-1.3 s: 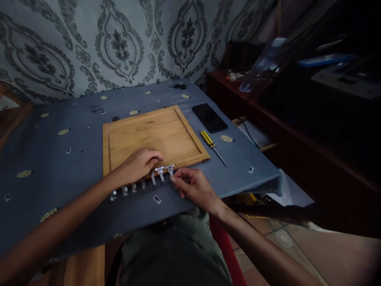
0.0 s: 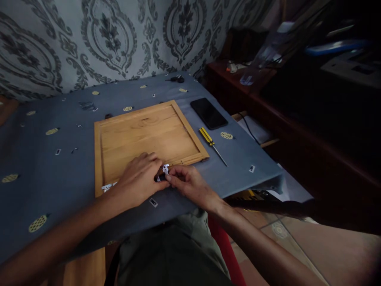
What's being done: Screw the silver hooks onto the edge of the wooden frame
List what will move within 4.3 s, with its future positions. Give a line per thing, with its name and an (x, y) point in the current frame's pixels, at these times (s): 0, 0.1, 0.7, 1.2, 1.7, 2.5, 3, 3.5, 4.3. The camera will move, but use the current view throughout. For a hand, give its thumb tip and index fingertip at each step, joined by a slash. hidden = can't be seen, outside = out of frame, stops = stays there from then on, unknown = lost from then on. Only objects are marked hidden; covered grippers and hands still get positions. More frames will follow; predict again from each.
right hand: (164, 176)/(171, 185) (164, 175)/(172, 185) (170, 172)/(169, 180) (176, 176)/(165, 170) stops

